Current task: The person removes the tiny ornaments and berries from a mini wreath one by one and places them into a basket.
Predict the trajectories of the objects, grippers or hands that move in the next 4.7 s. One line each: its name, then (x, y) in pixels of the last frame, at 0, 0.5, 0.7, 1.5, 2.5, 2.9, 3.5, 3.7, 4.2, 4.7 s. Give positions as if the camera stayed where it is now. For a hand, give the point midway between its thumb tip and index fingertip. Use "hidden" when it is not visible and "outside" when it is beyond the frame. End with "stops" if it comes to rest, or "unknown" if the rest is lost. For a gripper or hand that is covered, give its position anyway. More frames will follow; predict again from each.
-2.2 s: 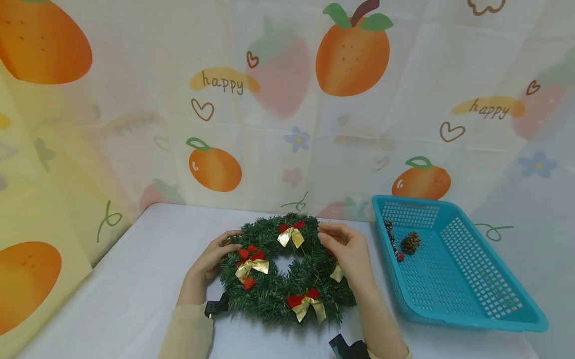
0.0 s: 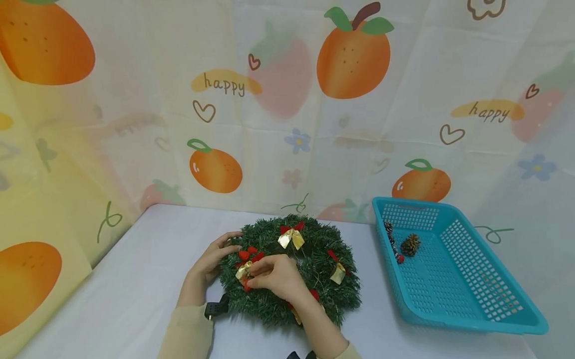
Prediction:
small red heart ornament: (247, 285) (248, 284) (248, 283) (250, 282) (252, 278) (253, 274) (259, 266) (265, 261) (285, 248) (302, 240)
right hand: (243, 276) (242, 281) (241, 281) (241, 282) (243, 275) (245, 272) (252, 262) (257, 257) (280, 243) (295, 235)

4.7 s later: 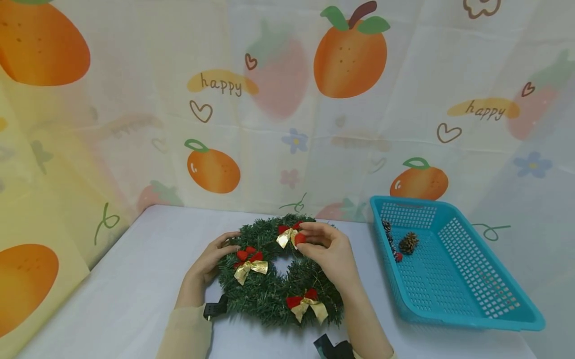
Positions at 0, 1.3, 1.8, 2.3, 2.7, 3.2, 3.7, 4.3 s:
small red heart ornament: (300, 239) (371, 221) (400, 224) (421, 234) (427, 238) (417, 260) (406, 283) (406, 283)
right hand: (294, 234) (367, 217) (396, 219) (416, 228) (422, 233) (424, 236) (421, 234) (413, 228)

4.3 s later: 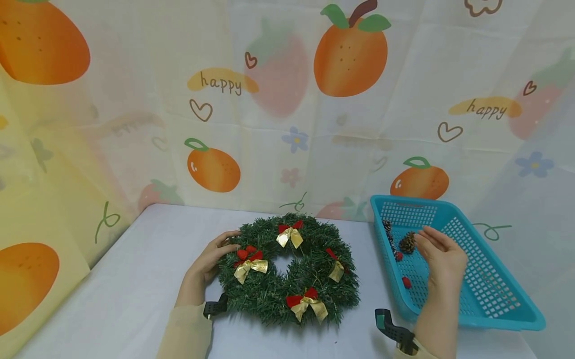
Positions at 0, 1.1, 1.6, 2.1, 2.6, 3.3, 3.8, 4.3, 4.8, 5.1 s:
right hand: (413, 228) (388, 221) (360, 220) (326, 221) (288, 224) (255, 232) (242, 239) (237, 245) (236, 250) (235, 251)

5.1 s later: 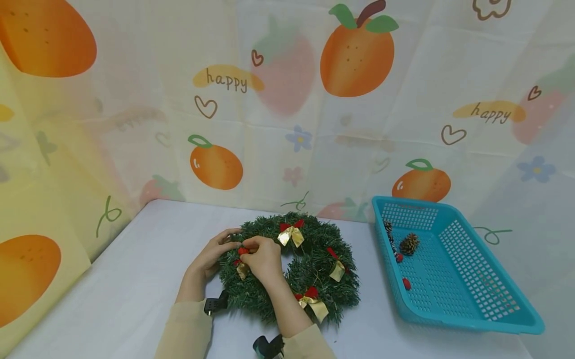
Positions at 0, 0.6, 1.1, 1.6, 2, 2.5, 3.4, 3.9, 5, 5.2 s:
small red heart ornament: (243, 251) (244, 251) (244, 248) (245, 246) (248, 241) (259, 236) (293, 228) (327, 221) (404, 232) (413, 237)
right hand: (237, 249) (237, 249) (238, 247) (239, 243) (241, 238) (252, 234) (288, 224) (323, 219) (398, 227) (407, 232)

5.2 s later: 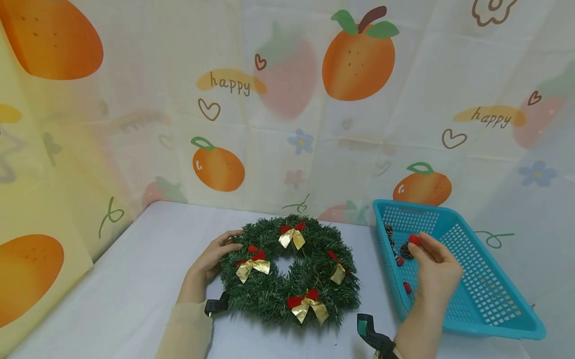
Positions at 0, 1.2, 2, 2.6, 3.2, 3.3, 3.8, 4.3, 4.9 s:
small red heart ornament: (414, 240) (424, 254) (433, 282) stops
right hand: (408, 235) (416, 251) (415, 251) (414, 252) (415, 249) (414, 248) (410, 244) (394, 230) (352, 219)

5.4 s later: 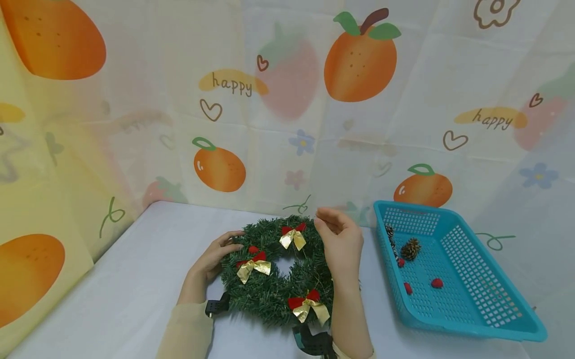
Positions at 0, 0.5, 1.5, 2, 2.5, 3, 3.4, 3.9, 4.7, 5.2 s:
small red heart ornament: (253, 249) (253, 249) (253, 249) (253, 249) (253, 249) (253, 248) (253, 249) (253, 248) (254, 245) (254, 237)
right hand: (312, 213) (278, 218) (247, 236) (248, 243) (246, 246) (246, 247) (246, 247) (247, 244) (248, 240) (249, 233)

